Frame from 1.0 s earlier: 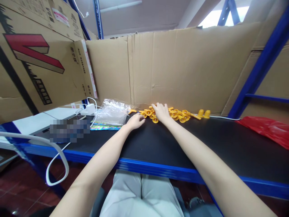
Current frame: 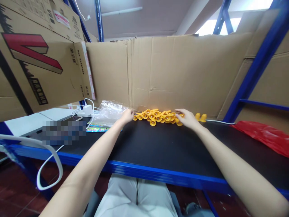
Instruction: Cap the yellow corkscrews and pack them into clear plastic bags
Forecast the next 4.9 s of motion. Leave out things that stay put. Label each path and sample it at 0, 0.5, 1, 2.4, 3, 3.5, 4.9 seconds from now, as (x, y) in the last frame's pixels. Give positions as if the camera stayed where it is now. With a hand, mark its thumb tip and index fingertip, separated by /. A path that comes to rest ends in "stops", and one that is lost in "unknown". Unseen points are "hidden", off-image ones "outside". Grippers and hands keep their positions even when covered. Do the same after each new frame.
yellow T-handle corkscrew: (135, 112) (130, 113) (132, 113) (135, 105) (148, 125) (142, 127) (143, 124)
yellow corkscrew cap: (198, 116) (198, 116) (198, 116) (198, 116) (198, 116) (196, 116) (165, 119)
left hand: (133, 114)/(134, 116) (127, 119)/(130, 117) (131, 118)/(131, 117) (136, 105)/(136, 105) (149, 128)/(148, 128) (139, 121)/(138, 123) (140, 126)/(141, 124)
right hand: (176, 115)/(174, 111) (179, 121)/(176, 118) (178, 121)/(175, 118) (184, 118)/(182, 116) unknown

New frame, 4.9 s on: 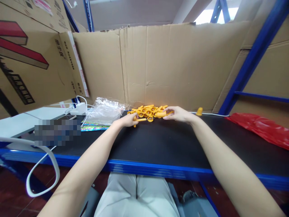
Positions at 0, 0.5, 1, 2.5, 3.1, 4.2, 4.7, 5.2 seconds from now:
yellow T-handle corkscrew: (140, 120) (142, 119) (143, 117) (144, 116) stops
yellow corkscrew cap: (161, 114) (157, 117) (156, 116) (155, 115) (156, 115) stops
left hand: (137, 123)/(138, 120) (139, 122)/(140, 119) (142, 119)/(142, 117) (144, 118)/(142, 114) (144, 118)/(142, 114) (146, 118)/(143, 113) (146, 119)/(143, 113) (148, 121)/(146, 110)
right hand: (164, 118)/(163, 114) (160, 121)/(157, 116) (158, 112)/(158, 117) (158, 118)/(158, 116) (157, 119)/(156, 114) (158, 113)/(158, 119) (158, 111)/(156, 116) (159, 111)/(157, 113)

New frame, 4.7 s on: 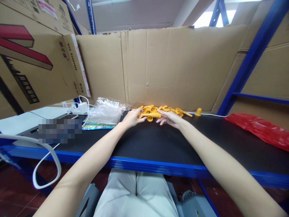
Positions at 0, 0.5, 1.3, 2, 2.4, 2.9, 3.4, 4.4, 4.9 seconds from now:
yellow T-handle corkscrew: (144, 115) (145, 114) (157, 105) (157, 106) hidden hidden hidden hidden hidden
yellow corkscrew cap: (156, 115) (157, 114) (164, 106) hidden hidden hidden hidden hidden hidden
yellow T-handle corkscrew: hidden hidden hidden hidden hidden (128, 110) (123, 109) (128, 112) (135, 116)
left hand: (146, 118)/(143, 113) (148, 120)/(146, 110) (139, 116)/(138, 119) (139, 117)/(139, 120) (139, 117)/(138, 121) (125, 114)/(127, 112) (118, 116)/(120, 115) (127, 117)/(128, 118) (136, 119)/(136, 119)
right hand: (157, 111)/(155, 116) (158, 111)/(157, 113) (160, 110)/(160, 108) (168, 101)/(168, 106) (188, 108)/(184, 113) (186, 111)/(187, 119) (186, 113)/(187, 120) (186, 112)/(187, 119) (201, 111)/(199, 115)

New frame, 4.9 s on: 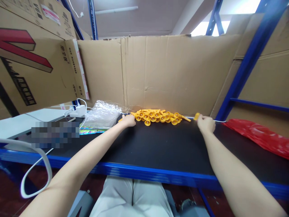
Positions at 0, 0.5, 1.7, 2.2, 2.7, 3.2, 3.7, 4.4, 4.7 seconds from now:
yellow T-handle corkscrew: (134, 119) (128, 122) (135, 123) (140, 116) (139, 119) stops
yellow corkscrew cap: (197, 116) (197, 116) hidden (158, 115) (157, 117) (153, 121) (154, 121) (153, 119) (152, 118)
left hand: (134, 123)/(134, 123) (123, 123)/(128, 119) (131, 124)/(132, 121) (135, 118)/(136, 115) (135, 120)/(136, 119) (138, 123)/(139, 121) (139, 123)/(140, 121) (138, 122)/(139, 119) (138, 122)/(139, 118)
right hand: (199, 116)/(197, 120) (193, 119)/(194, 118) unknown

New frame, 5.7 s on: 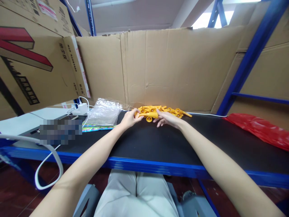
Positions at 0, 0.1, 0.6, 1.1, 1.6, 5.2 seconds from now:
left hand: (143, 117)/(140, 114) (143, 118)/(140, 114) (144, 118)/(141, 114) (143, 118)/(140, 114) (142, 116)/(139, 107) (126, 118)/(128, 115)
right hand: (156, 112)/(154, 118) (155, 115)/(154, 116) (157, 108)/(154, 119) (160, 107)/(154, 115) (156, 112)/(156, 112) (194, 108)/(193, 110)

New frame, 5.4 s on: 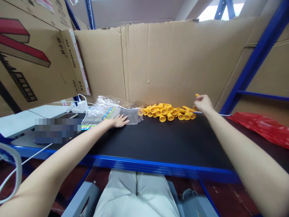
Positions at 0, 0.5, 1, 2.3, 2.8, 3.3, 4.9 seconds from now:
yellow corkscrew with cap: (196, 101) (148, 122) (149, 126) (139, 119) (137, 121) (130, 123) (131, 124)
clear plastic bag with colorful header: (124, 116) (121, 119) (122, 119) (139, 119) (146, 123) (142, 122) (140, 124)
yellow corkscrew with cap: (188, 110) (188, 110) (188, 110) (188, 110) (188, 110) (188, 110) (192, 106)
left hand: (129, 121)/(128, 117) (131, 118)/(130, 119) (137, 122)/(134, 123) (119, 113)/(123, 110) (130, 118)/(133, 117) (126, 119)/(128, 114) (133, 116)/(130, 111)
right hand: (195, 103)/(196, 99) (148, 122)/(147, 118) (157, 133)/(159, 129) (145, 124)/(143, 119) (146, 127)/(144, 123) (146, 126)/(143, 122) (190, 110)/(198, 112)

